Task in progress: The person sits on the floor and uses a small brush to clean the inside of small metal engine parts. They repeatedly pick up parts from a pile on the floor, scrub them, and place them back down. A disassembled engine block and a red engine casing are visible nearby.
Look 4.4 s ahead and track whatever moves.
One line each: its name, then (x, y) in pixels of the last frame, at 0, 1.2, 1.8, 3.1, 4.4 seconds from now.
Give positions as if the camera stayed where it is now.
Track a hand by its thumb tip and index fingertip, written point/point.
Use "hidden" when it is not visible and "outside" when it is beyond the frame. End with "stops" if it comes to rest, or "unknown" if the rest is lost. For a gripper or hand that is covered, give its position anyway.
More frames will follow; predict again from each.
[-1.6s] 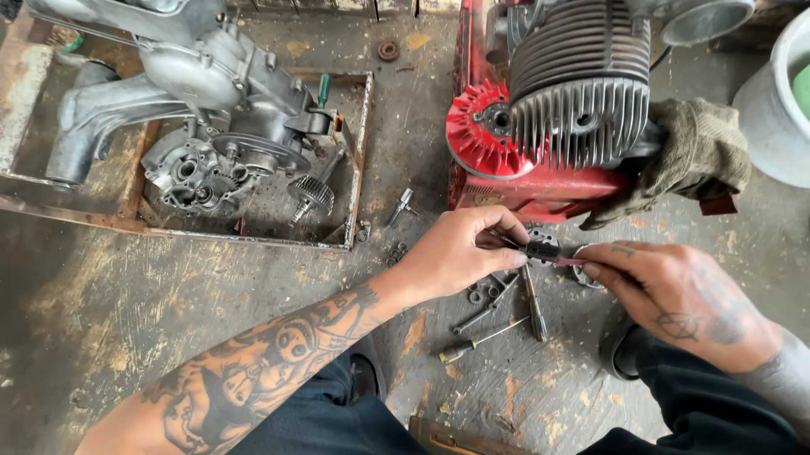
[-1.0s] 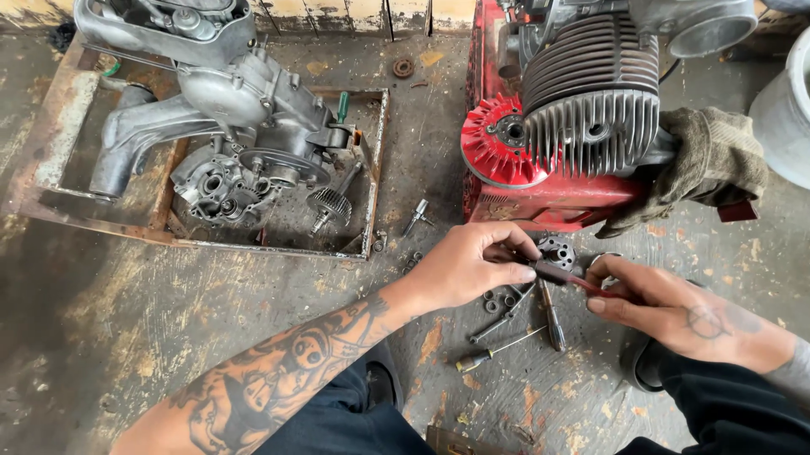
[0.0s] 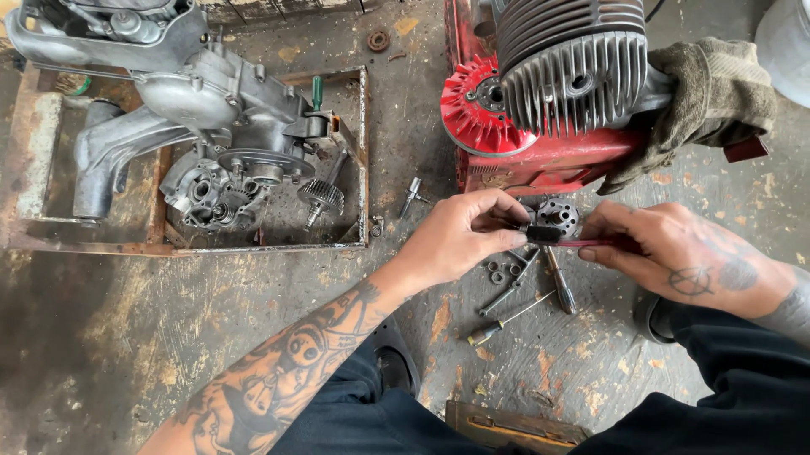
red-handled wire brush: (572, 240) (564, 237) (602, 247) (558, 232) (565, 207)
small round metal cup: (525, 231) (522, 229) (519, 224) (516, 213) (510, 220)
left hand: (515, 244)/(525, 225) (514, 241)/(520, 223) (512, 241)/(522, 215) (508, 230)/(500, 213) (499, 239)/(500, 205)
right hand: (595, 258)/(592, 247) (592, 253)/(582, 239) (614, 237)/(610, 279) (581, 252)/(575, 258) (592, 232)/(580, 210)

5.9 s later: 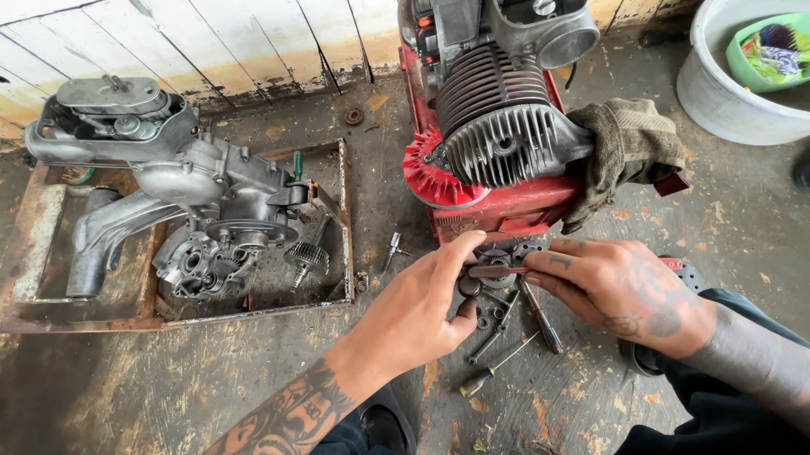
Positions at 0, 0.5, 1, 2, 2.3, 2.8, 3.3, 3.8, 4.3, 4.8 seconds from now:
red-handled wire brush: (509, 270) (514, 268) (513, 270) (512, 260) (517, 253) (517, 267) (528, 257) (528, 270) (533, 265) (532, 272)
small round metal cup: (470, 286) (473, 288) (489, 292) (504, 279) (505, 276) (479, 261) (483, 269) (483, 271) (489, 278) (490, 278)
left hand: (467, 309)/(478, 233) (470, 307)/(488, 233) (487, 315)/(501, 254) (494, 303)/(499, 267) (498, 299)/(500, 264) (476, 284)/(481, 246) (474, 289)/(477, 248) (477, 295)/(482, 250) (477, 299)/(483, 252) (483, 300)/(489, 258)
right hand: (545, 288)/(527, 261) (541, 283)/(528, 267) (506, 292)/(495, 294) (514, 281)/(509, 291) (516, 276)/(513, 289) (534, 280)/(527, 284) (547, 273)/(538, 264) (553, 284)/(546, 279) (559, 279)/(558, 280) (560, 286)/(552, 279)

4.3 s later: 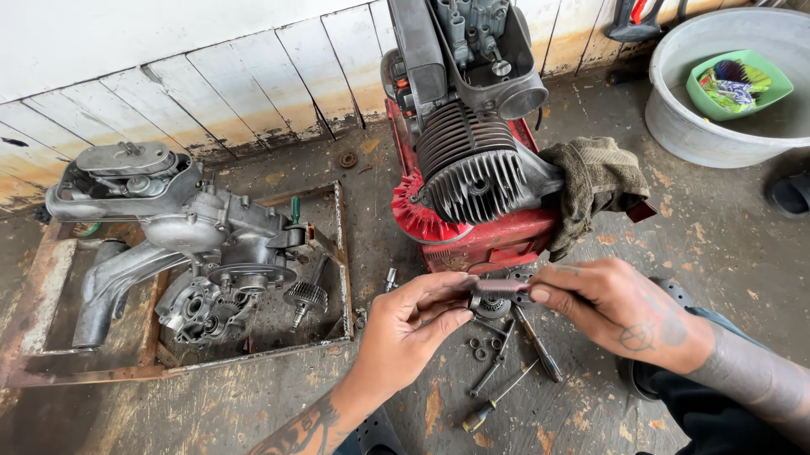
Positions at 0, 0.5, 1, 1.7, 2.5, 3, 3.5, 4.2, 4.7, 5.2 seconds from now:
red-handled wire brush: (515, 287) (514, 293) (513, 289) (510, 301) (507, 310) (504, 293) (505, 305) (502, 306) (517, 281) (537, 255)
small round metal cup: (475, 301) (475, 300) (481, 309) (478, 317) (470, 308) (476, 316) (475, 316) (463, 305) (452, 292) (423, 274)
left hand: (465, 322)/(467, 277) (471, 322)/(473, 282) (470, 318)/(474, 295) (475, 316)/(486, 306) (464, 309)/(480, 321) (480, 317)/(502, 320) (476, 320)/(502, 318) (468, 311)/(489, 300) (459, 291)/(484, 303) (428, 283)/(416, 322)
right hand: (539, 298)/(539, 299) (540, 305)/(533, 299) (538, 307)/(528, 287) (537, 314)/(524, 294) (534, 318)/(521, 297) (531, 305)/(516, 290) (530, 313)/(520, 300) (528, 314)/(518, 298) (541, 294)/(530, 279) (557, 267)/(549, 268)

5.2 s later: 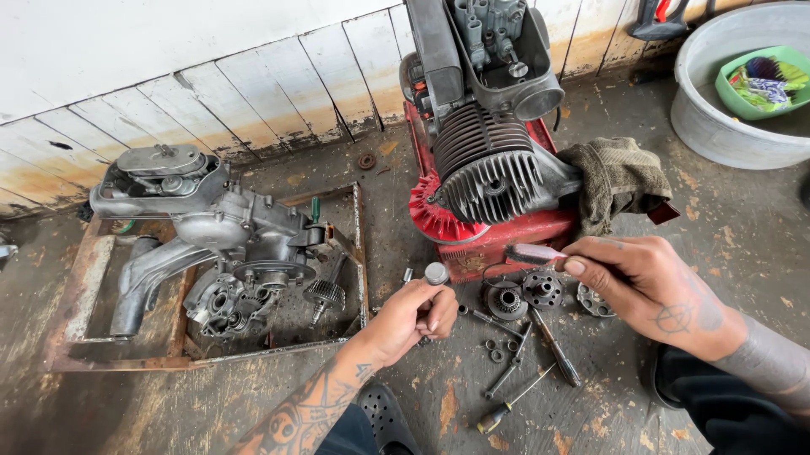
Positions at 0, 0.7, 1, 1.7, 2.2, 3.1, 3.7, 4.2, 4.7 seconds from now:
red-handled wire brush: (552, 257) (540, 260) (538, 264) (509, 300) (512, 291) (525, 270) (566, 230) (570, 227) (550, 243)
small round metal cup: (435, 273) (441, 294) (454, 303) (489, 325) (490, 321) (486, 329) (372, 288) (407, 311) (442, 295)
left hand: (441, 282)/(428, 321) (443, 300)/(432, 339) (454, 311)/(443, 341) (491, 341)/(474, 371) (493, 330)/(480, 365) (493, 334)/(481, 360) (407, 312)/(402, 331) (419, 289)/(439, 417) (457, 291)/(461, 433)
right hand: (573, 269)/(564, 270) (558, 272)/(555, 273) (557, 274)/(554, 281) (503, 332)/(515, 328) (507, 326)/(500, 317) (519, 311)/(504, 299) (559, 266)/(542, 263) (560, 260)/(544, 260) (542, 277)/(526, 274)

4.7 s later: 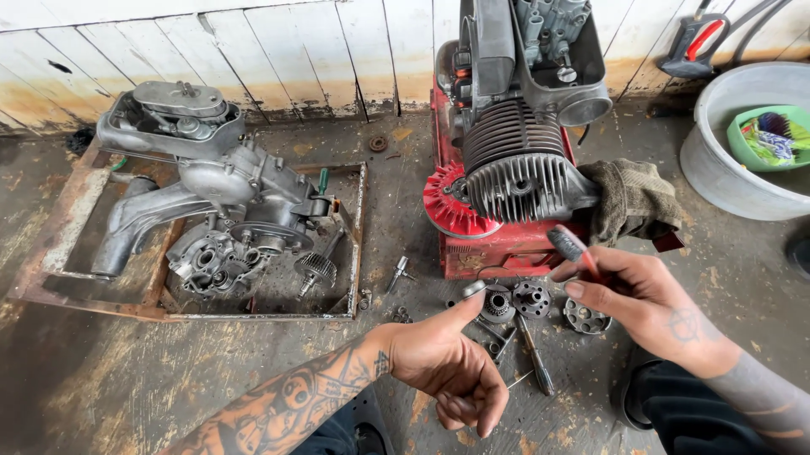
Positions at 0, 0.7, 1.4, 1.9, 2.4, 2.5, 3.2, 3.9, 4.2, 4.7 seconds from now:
red-handled wire brush: (586, 260) (524, 297) (551, 286) (543, 272) (533, 288) (532, 285) (543, 289) (548, 309) (545, 306) (540, 333)
small round metal cup: (475, 291) (508, 315) (524, 294) (518, 291) (508, 287) (507, 287) (505, 288) (507, 301) (506, 300) (503, 312)
left hand: (488, 289)/(475, 429) (508, 314)/(507, 407) (501, 295)/(527, 287) (501, 295)/(520, 271) (495, 299)/(512, 268) (493, 299)/(509, 266) (500, 314)/(509, 266) (501, 321)/(513, 277) (496, 322)/(509, 284) (494, 333)/(508, 294)
right hand: (572, 291)/(555, 287) (511, 326)/(500, 321) (528, 309)/(511, 274) (560, 285)/(527, 268) (553, 310)/(547, 289) (550, 307)/(547, 290) (567, 307)/(557, 289) (567, 336)/(546, 300) (571, 326)/(551, 308) (572, 340)/(550, 347)

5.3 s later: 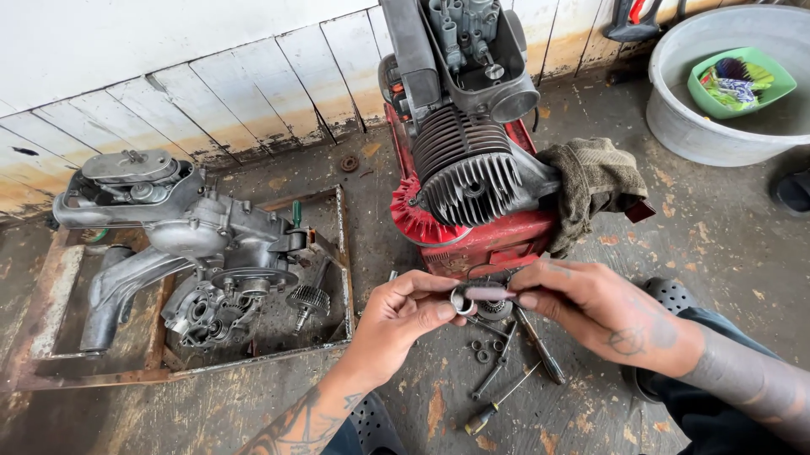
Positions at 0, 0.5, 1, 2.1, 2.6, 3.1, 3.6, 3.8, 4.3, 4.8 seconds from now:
red-handled wire brush: (502, 294) (500, 295) (511, 302) (516, 302) (548, 290) (592, 301) (759, 387) (809, 413) outside (761, 387)
small round metal cup: (462, 301) (459, 295) (453, 303) (477, 308) (438, 291) (391, 291) (393, 329) hidden hidden hidden
left hand: (449, 314)/(456, 286) (456, 316)/(459, 286) (458, 327)/(451, 278) (466, 322)/(476, 297) (430, 290)/(443, 284) (385, 294)/(394, 281) (391, 335)/(393, 330) (397, 340)/(400, 340) (415, 334)/(419, 333) (419, 336)/(419, 335)
right hand: (528, 304)/(512, 295) (533, 309)/(511, 288) (539, 309)/(520, 305) (548, 312)/(527, 295) (576, 300)/(560, 286) (612, 309)/(596, 294) unknown

